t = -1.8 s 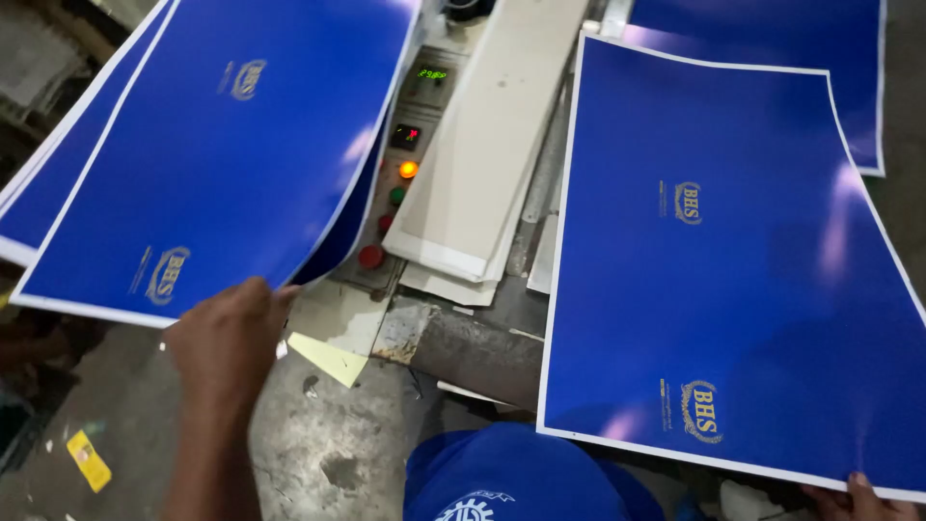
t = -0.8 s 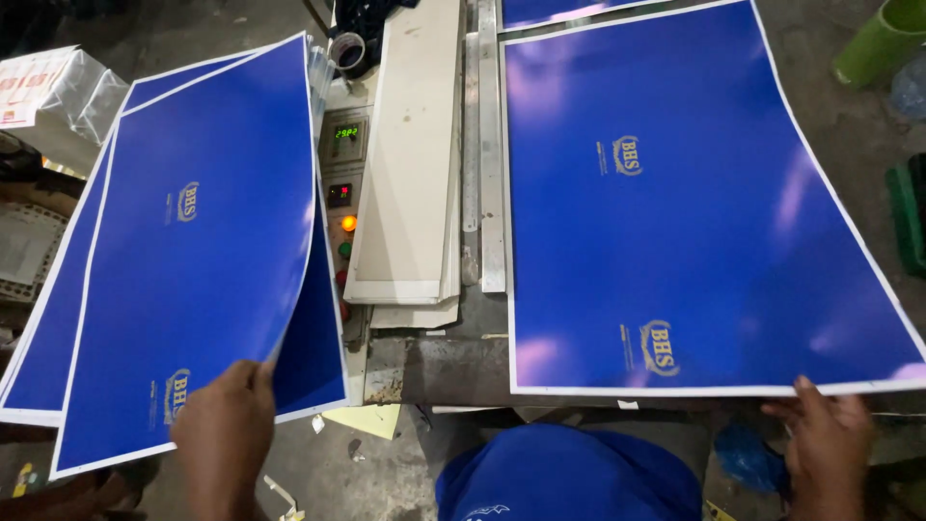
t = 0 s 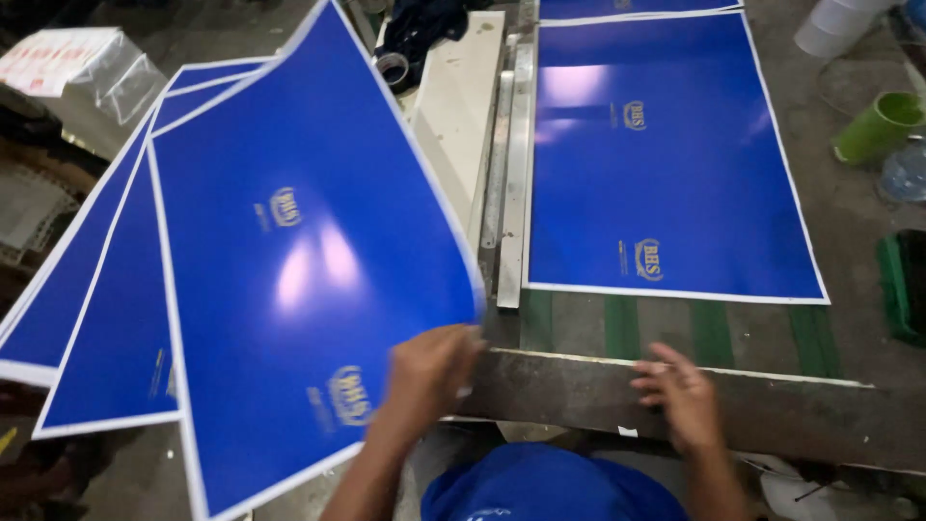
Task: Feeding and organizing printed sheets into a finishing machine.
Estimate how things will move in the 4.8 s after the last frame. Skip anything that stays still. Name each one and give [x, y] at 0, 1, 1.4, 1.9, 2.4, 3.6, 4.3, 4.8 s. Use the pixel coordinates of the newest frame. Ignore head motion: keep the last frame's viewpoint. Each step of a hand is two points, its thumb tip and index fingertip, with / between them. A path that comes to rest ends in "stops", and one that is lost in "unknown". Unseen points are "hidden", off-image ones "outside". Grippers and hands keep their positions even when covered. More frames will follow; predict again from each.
blue printed BHS sheet: [304, 260] [536, 237] [636, 250] [697, 271] [703, 251] [668, 67] stops
blue printed BHS sheet: [123, 311] [123, 311] [189, 251] [233, 235] [320, 248] [399, 277] [567, 257] [648, 258]
left hand: [471, 344]/[467, 337] [354, 370]/[321, 340] [303, 349]/[286, 366] [243, 305]/[247, 314] [422, 342]/[416, 339] [573, 372]/[578, 354] [476, 351]/[471, 326] [391, 385]/[374, 331]
right hand: [655, 366]/[653, 347] [692, 365]/[692, 362] [776, 396]/[779, 378] [840, 442]/[842, 430] [821, 425]/[826, 422] [552, 399]/[549, 375] [720, 344]/[715, 337] [817, 379]/[819, 363]

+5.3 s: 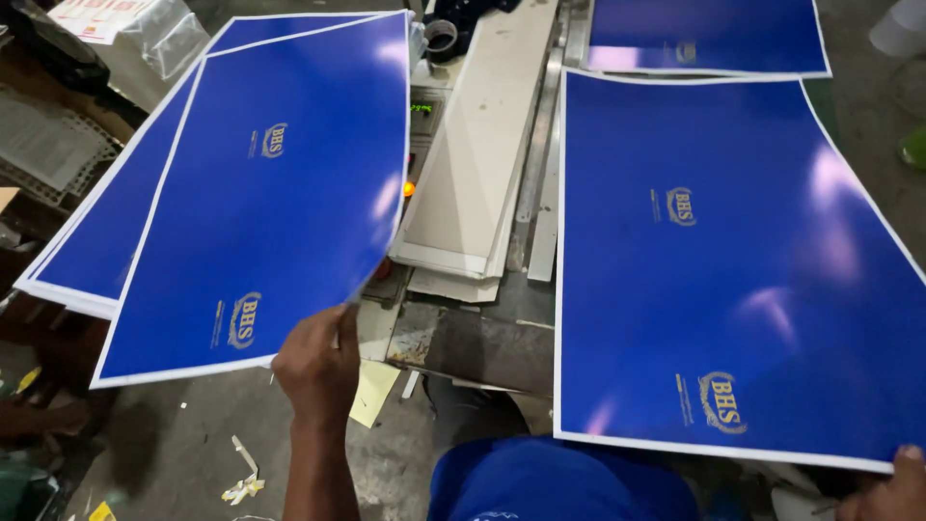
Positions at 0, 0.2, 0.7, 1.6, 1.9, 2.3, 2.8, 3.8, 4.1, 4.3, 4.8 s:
blue printed BHS sheet: [716, 268] [701, 253] [717, 198] [664, 3] [664, 3] [664, 3] [664, 3] [664, 3] [664, 3] [664, 3] hidden
blue printed BHS sheet: [268, 195] [280, 215] [263, 237] [359, 304] [496, 262] [641, 219] [725, 253] [727, 186] [669, 36] stops
blue printed BHS sheet: hidden hidden [93, 231] [93, 231] [93, 231] [93, 231] [200, 184] [243, 186] [327, 249] [404, 263] [516, 261]
left hand: [354, 310]/[347, 314] [352, 312]/[340, 323] [361, 319]/[353, 322] [601, 380]/[596, 359] [473, 331]/[476, 324] [264, 340]/[214, 342] [248, 360]/[221, 350] [321, 309]/[322, 311] [517, 351]/[500, 360] [600, 371]/[576, 376] [307, 323]/[287, 316]
right hand: outside/[915, 438] [878, 433]/[881, 418] [839, 333]/[846, 327] [568, 369]/[577, 339] [649, 358]/[648, 343] [813, 322]/[823, 294] [906, 406]/[905, 390] [785, 337]/[779, 329] [643, 376]/[640, 355] [547, 412]/[543, 376] [682, 373]/[676, 367]

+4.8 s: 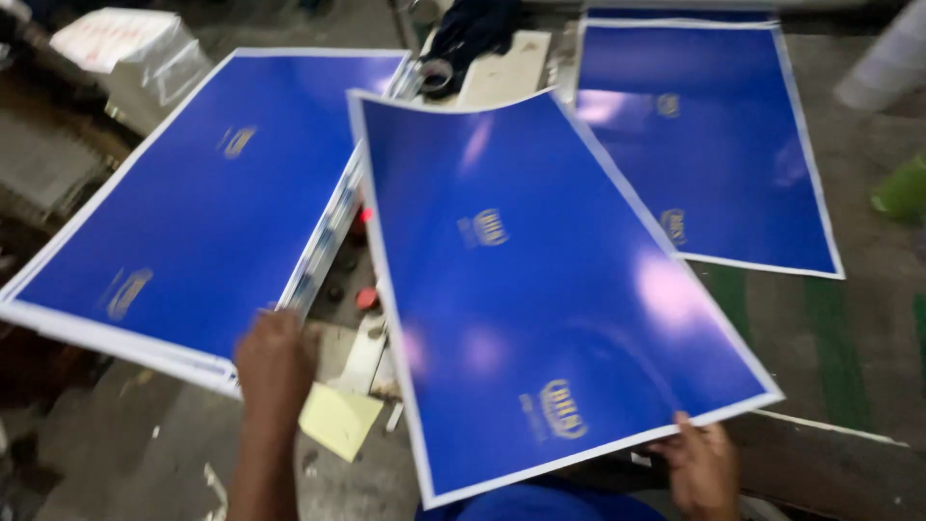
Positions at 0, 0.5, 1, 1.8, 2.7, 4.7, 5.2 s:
blue printed BHS sheet: [528, 289] [666, 284] [685, 283] [725, 280] [702, 19] stops
blue printed BHS sheet: [217, 195] [211, 187] [265, 171] [544, 225] [456, 310] [739, 302] [714, 253]
blue printed BHS sheet: hidden hidden [200, 202] [200, 202] [200, 202] [355, 220] [340, 227]
left hand: [320, 330]/[302, 322] [243, 337]/[236, 344] [246, 301]/[227, 323] [452, 347]/[447, 343] [633, 425]/[620, 395] [435, 330]/[429, 331] [440, 340]/[434, 336]
right hand: [682, 416]/[676, 411] [819, 443]/[828, 423] unknown

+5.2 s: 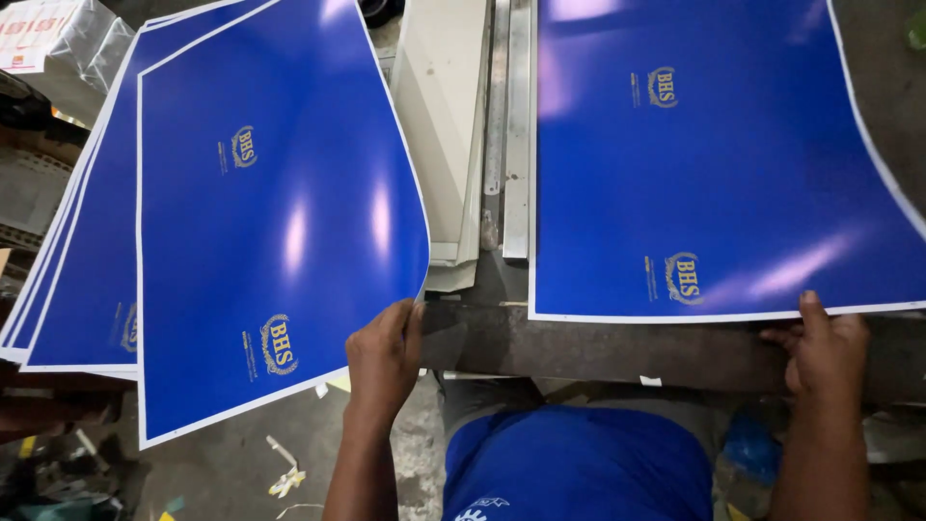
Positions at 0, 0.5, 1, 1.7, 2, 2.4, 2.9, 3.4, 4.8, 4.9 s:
blue printed BHS sheet: [702, 152] [653, 68] [653, 68] [653, 68] [653, 68] [653, 68] [653, 68] [653, 68] hidden hidden
blue printed BHS sheet: [275, 217] [317, 258] [482, 256] [584, 252] [635, 250] [737, 245] [747, 251] outside stops
blue printed BHS sheet: [94, 253] [94, 253] [94, 253] [116, 208] [114, 198] [214, 252] [228, 263] [214, 310] [677, 223] [690, 226]
blue printed BHS sheet: hidden hidden hidden hidden [29, 338] [29, 338] [29, 338] [29, 338] [80, 284] [76, 279]
left hand: [419, 308]/[413, 305] [569, 325]/[564, 318] [453, 297]/[459, 285] [240, 335]/[235, 347] [176, 292]/[162, 323] [394, 305]/[383, 314] [418, 308]/[410, 313] [435, 333]/[430, 316] [331, 320]/[311, 339] [315, 318]/[279, 338]
right hand: [810, 298]/[811, 295] [599, 350]/[601, 314] [667, 327]/[660, 326] unknown

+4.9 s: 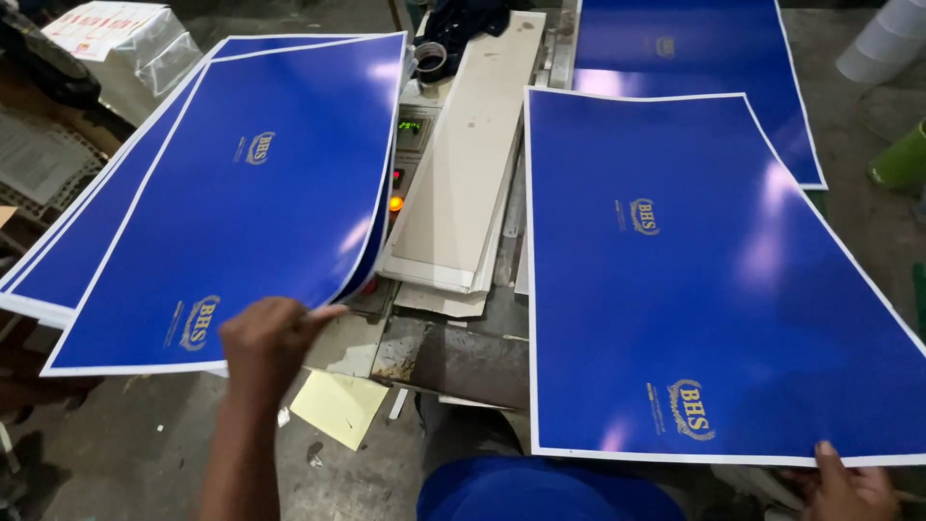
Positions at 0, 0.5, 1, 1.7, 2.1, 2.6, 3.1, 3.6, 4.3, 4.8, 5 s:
blue printed BHS sheet: [687, 282] [710, 295] [707, 292] [696, 198] [649, 53] stops
blue printed BHS sheet: [239, 203] [253, 194] [265, 210] [229, 212] [356, 258] [444, 260] [658, 252] [714, 274] [701, 274] [692, 236] [691, 219]
blue printed BHS sheet: hidden hidden [357, 299] [357, 299] [357, 299] [357, 299] [331, 244] [341, 238] [322, 205] [325, 210] [330, 211]
left hand: [342, 317]/[304, 330] [307, 320]/[286, 329] [303, 329]/[292, 326] [218, 294]/[231, 307] [541, 362]/[534, 350] [571, 406]/[566, 383] [470, 379]/[460, 330] [426, 382]/[430, 355] [376, 314]/[374, 310] [392, 332]/[389, 325] [384, 331]/[382, 323]
right hand: [824, 445]/[837, 425] [847, 471]/[854, 460] [849, 483]/[849, 479] [781, 349]/[772, 343] [613, 398]/[612, 371] [606, 385]/[598, 384] [815, 420]/[816, 411] [887, 474]/[884, 461] [875, 479]/[869, 478] [837, 397]/[836, 394] [831, 409]/[848, 394]

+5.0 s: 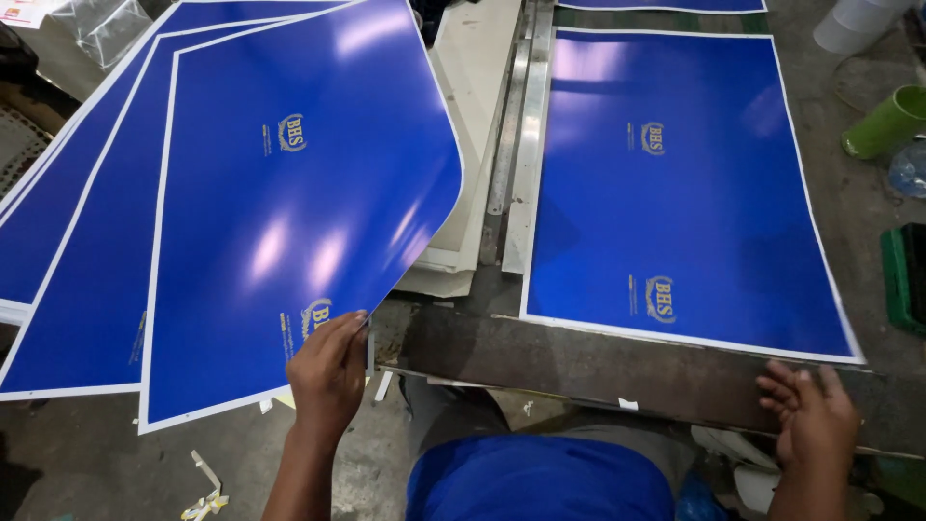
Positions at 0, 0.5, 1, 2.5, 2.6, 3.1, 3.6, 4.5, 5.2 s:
blue printed BHS sheet: [673, 195] [658, 138] [658, 54] outside outside hidden hidden hidden hidden
blue printed BHS sheet: [297, 203] [320, 207] [335, 176] [676, 183] [689, 190] [696, 141] [664, 70] stops
blue printed BHS sheet: [94, 275] [94, 275] [94, 275] [205, 156] [219, 145] [244, 156] [215, 134] [481, 212] [669, 218]
blue printed BHS sheet: hidden hidden hidden hidden hidden [328, 310] [328, 310] [328, 310] [212, 207]
left hand: [364, 328]/[362, 320] [371, 329]/[374, 313] [381, 331]/[378, 319] [318, 335]/[303, 357] [306, 313]/[279, 342] [284, 294]/[255, 315] [238, 279]/[237, 278] [439, 339]/[423, 309] [323, 335]/[289, 342]
right hand: [802, 373]/[817, 358] [681, 261]/[715, 240] [672, 165]/[705, 145] [812, 369]/[816, 350] [815, 383]/[820, 359] [751, 305]/[753, 294] [705, 298]/[709, 284] [649, 326]/[652, 321] [846, 376]/[825, 366]

